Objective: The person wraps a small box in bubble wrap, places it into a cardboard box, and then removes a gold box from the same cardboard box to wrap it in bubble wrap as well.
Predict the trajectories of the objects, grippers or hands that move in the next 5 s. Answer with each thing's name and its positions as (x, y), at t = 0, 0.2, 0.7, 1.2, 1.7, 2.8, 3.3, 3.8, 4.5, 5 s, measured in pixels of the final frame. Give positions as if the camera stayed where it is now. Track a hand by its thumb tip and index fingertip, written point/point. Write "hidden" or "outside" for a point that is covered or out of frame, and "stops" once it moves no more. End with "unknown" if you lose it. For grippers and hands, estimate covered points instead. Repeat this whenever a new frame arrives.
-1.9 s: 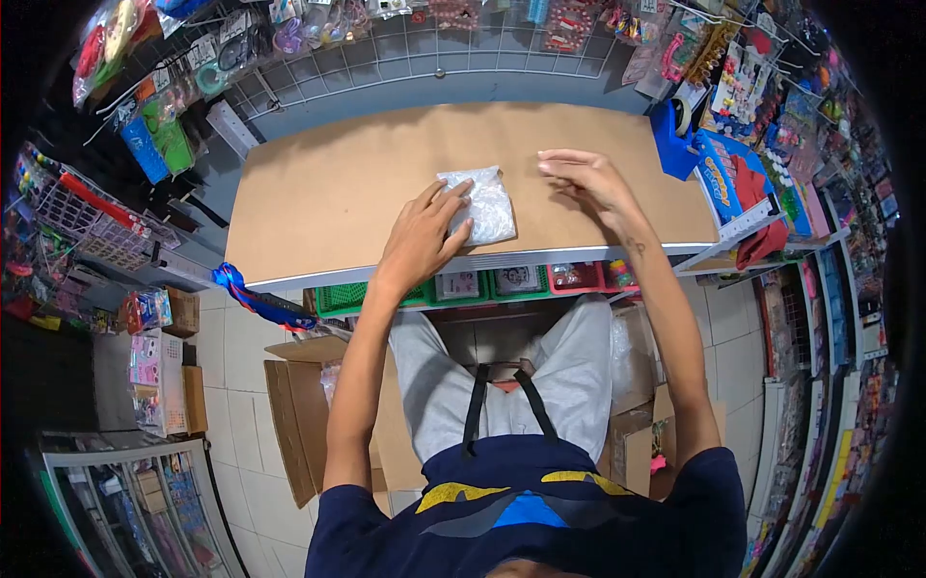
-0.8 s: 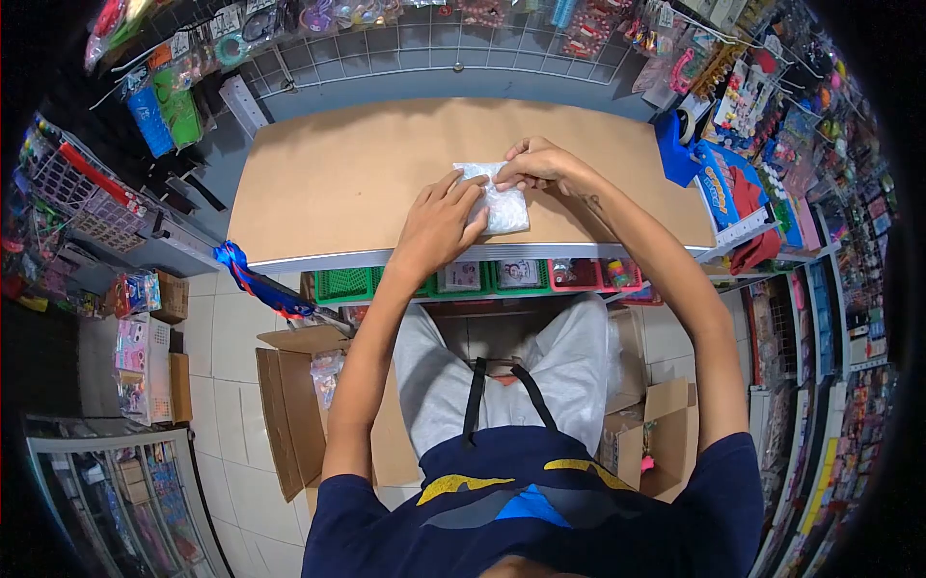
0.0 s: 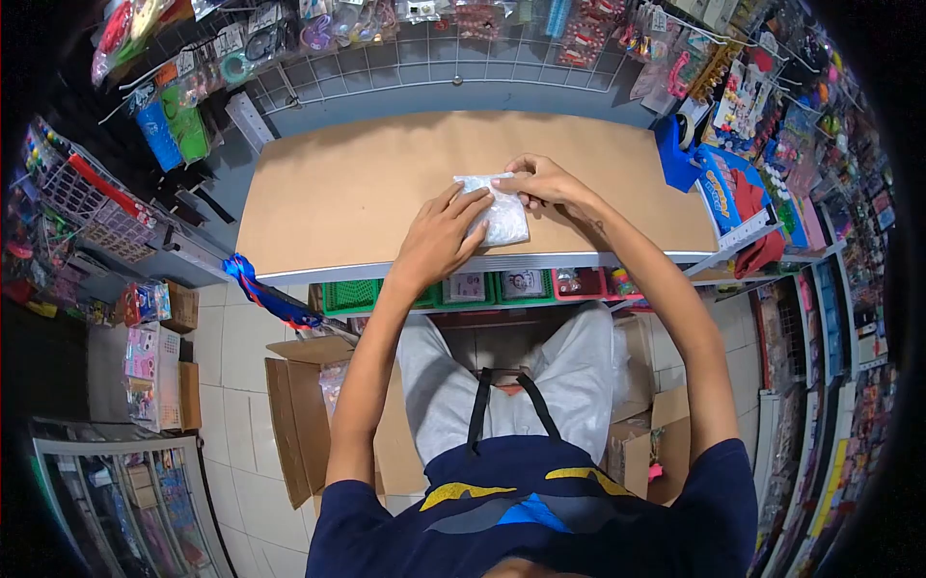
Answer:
left hand: (484, 227)/(487, 197) (481, 228)/(478, 183) (479, 239)/(475, 209) (491, 235)/(484, 201) (491, 236)/(482, 208) (490, 235)/(478, 209) (490, 235)/(482, 204) (492, 237)/(481, 223) (492, 240)/(485, 221) (495, 244)/(484, 211)
right hand: (494, 188)/(507, 175) (502, 171)/(513, 166) (527, 219)/(535, 200) (696, 150)/(700, 166) (693, 153)/(695, 161) (694, 171)/(700, 173) (685, 171)/(684, 170) (523, 193)/(511, 169) (484, 213)/(489, 193) (512, 220)/(519, 193)

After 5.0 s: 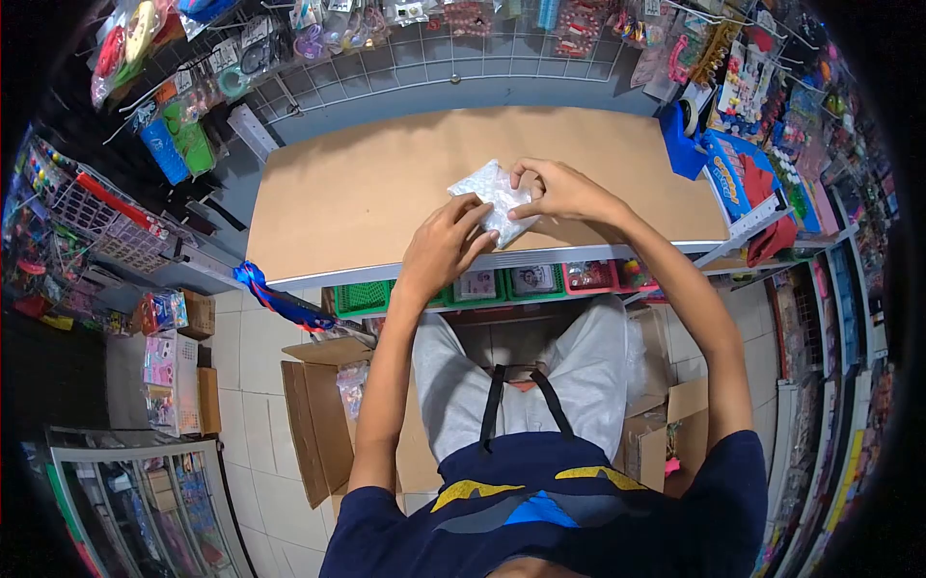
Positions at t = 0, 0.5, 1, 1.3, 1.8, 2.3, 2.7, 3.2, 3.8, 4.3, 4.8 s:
small blue box in bubble wrap: (496, 202) (490, 201) (490, 211) (454, 271) (366, 436) (344, 373) (355, 380) (355, 380) hidden hidden hidden
left hand: (498, 241)/(486, 209) (503, 242)/(495, 203) (491, 214)/(487, 203) (449, 279)/(443, 259) (361, 441)/(357, 434) (333, 415)/(344, 413) (413, 430)/(389, 423) (396, 391)/(384, 382) (421, 331)/(419, 329) (580, 262)/(589, 205) (557, 249)/(558, 198)
right hand: (515, 217)/(521, 189) (515, 250)/(516, 207) (536, 235)/(530, 217) (502, 287)/(496, 266) (477, 379)/(473, 374) (483, 361)/(483, 357) (505, 362)/(504, 356) (623, 369)/(623, 366) (675, 452)/(678, 450) (683, 452)/(684, 452) (640, 459)/(648, 476)

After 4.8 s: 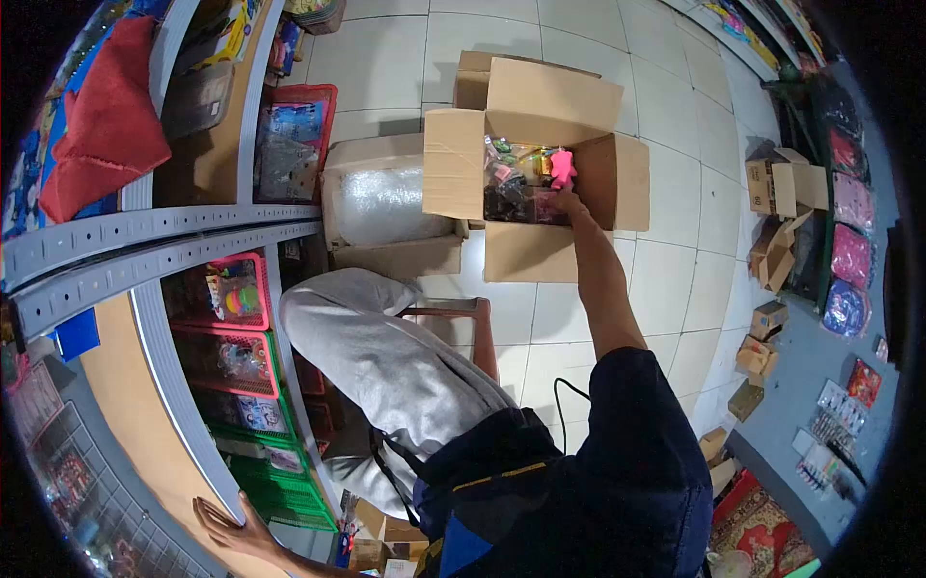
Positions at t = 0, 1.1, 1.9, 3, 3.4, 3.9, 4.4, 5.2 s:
shiny gold box: (544, 160) (553, 161) (553, 158) (367, 273) (259, 431) (265, 468) (266, 475) (281, 477)
bright pink toy: (561, 169) (528, 177) stops
left hand: (234, 493)/(195, 500) (241, 488)/(201, 501) (231, 492)/(194, 501) (318, 466)/(235, 446) (283, 486)/(231, 471) (292, 505)/(252, 498) (289, 515)/(251, 504) (288, 519)/(256, 481)
right hand: (536, 196)/(565, 183) (534, 167)/(571, 165) (539, 172)/(571, 155) (430, 246)/(318, 291) (261, 446)/(250, 433) (303, 508)/(246, 502) (305, 515)/(259, 515) (305, 523)/(279, 517)

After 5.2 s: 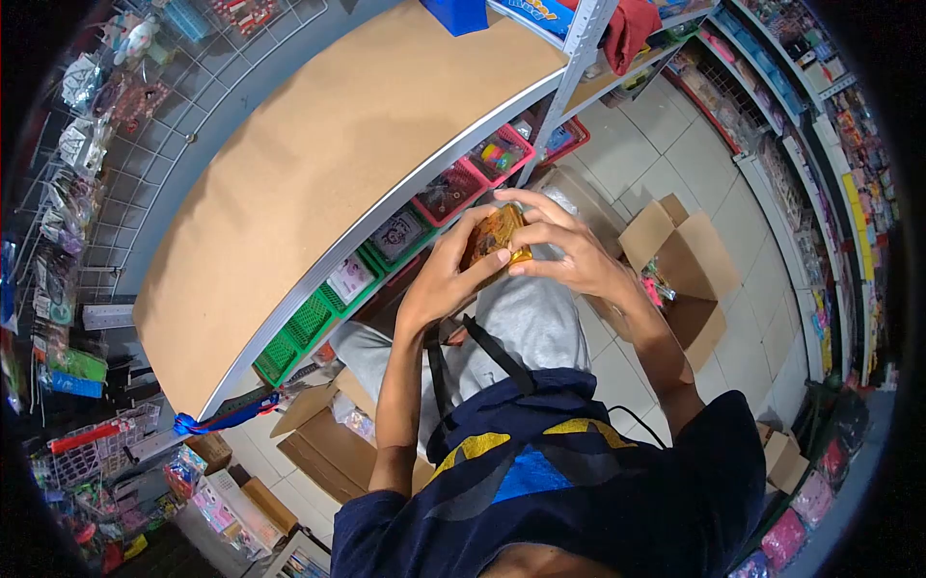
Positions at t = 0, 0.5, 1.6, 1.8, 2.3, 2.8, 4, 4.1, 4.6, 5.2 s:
shiny gold box: (496, 240) (482, 265) (378, 141) (353, 103) stops
clear bubble wrap sheet: (566, 220) (566, 220) (566, 220) (566, 220) (566, 220) (566, 220) (566, 222) (577, 217) (600, 186) (420, 218)
left hand: (510, 254)/(499, 213) (501, 268)/(495, 227) (395, 170)/(341, 98) (360, 153)/(329, 105) (361, 149)/(348, 115) (359, 145)/(337, 114) (362, 139)/(332, 114) (359, 140)/(332, 114) (420, 167)/(405, 128) (352, 199)/(344, 187)
right hand: (514, 273)/(510, 244) (505, 286)/(500, 259) (520, 236)/(519, 211) (531, 249)/(528, 229) (566, 249)/(566, 247) (566, 250)/(568, 248) (584, 241)/(593, 242) (583, 233)/(591, 234) (622, 153)/(621, 141) (496, 183)/(455, 136)

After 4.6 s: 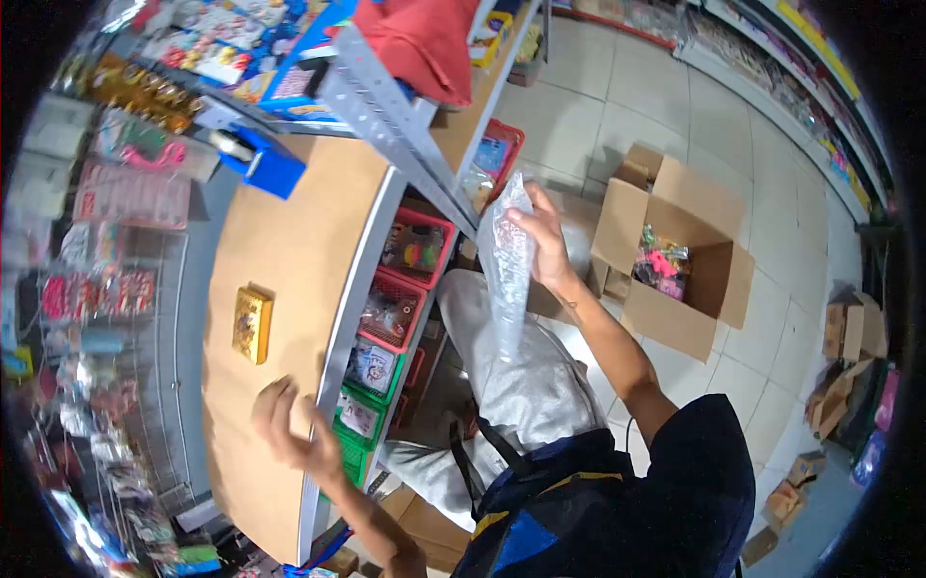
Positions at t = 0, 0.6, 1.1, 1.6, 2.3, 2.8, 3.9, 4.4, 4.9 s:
shiny gold box: (252, 324) (252, 324) (251, 324) (250, 324) (258, 430) (260, 423) (260, 417) (257, 434) (263, 431)
clear bubble wrap sheet: (508, 263) (322, 453) (234, 485) (269, 468) (258, 434) (259, 437) (255, 441) (255, 455) (259, 448)
left hand: (308, 395)/(274, 377) (273, 462)/(268, 447) (227, 532)/(222, 524) (265, 516)/(247, 500) (271, 464)/(227, 447) (284, 449)/(234, 433) (285, 442)/(243, 433) (287, 450)/(239, 441) (287, 450)/(248, 439)
right hand: (509, 215)/(504, 193) (339, 429)/(302, 379) (238, 414)/(215, 420) (265, 335)/(222, 324) (275, 459)/(239, 419) (289, 442)/(247, 411) (232, 423)/(212, 397) (269, 461)/(243, 452) (262, 455)/(244, 441)

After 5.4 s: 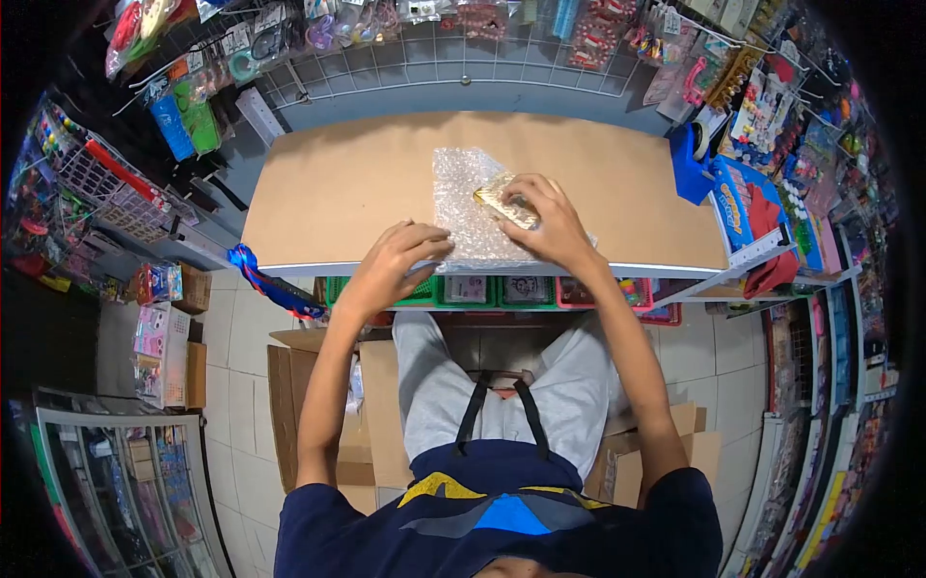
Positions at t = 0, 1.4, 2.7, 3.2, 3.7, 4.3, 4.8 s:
shiny gold box: (508, 202) (510, 197) (490, 212) (493, 221) (500, 232) (470, 209) (469, 210)
clear bubble wrap sheet: (482, 220) (510, 200) (488, 204) (489, 213) (498, 223) (466, 204) (465, 206)
left hand: (436, 272)/(449, 246) (516, 186)/(518, 174) (509, 212)/(498, 186) (505, 213)/(504, 192) (514, 221)/(523, 198) (463, 184)/(467, 179) (466, 184)/(469, 180)
right hand: (507, 225)/(510, 200) (515, 197)/(534, 176) (530, 211)/(532, 209) (529, 214)/(523, 209) (534, 218)/(525, 210) (716, 156)/(718, 161) (705, 161)/(704, 169)

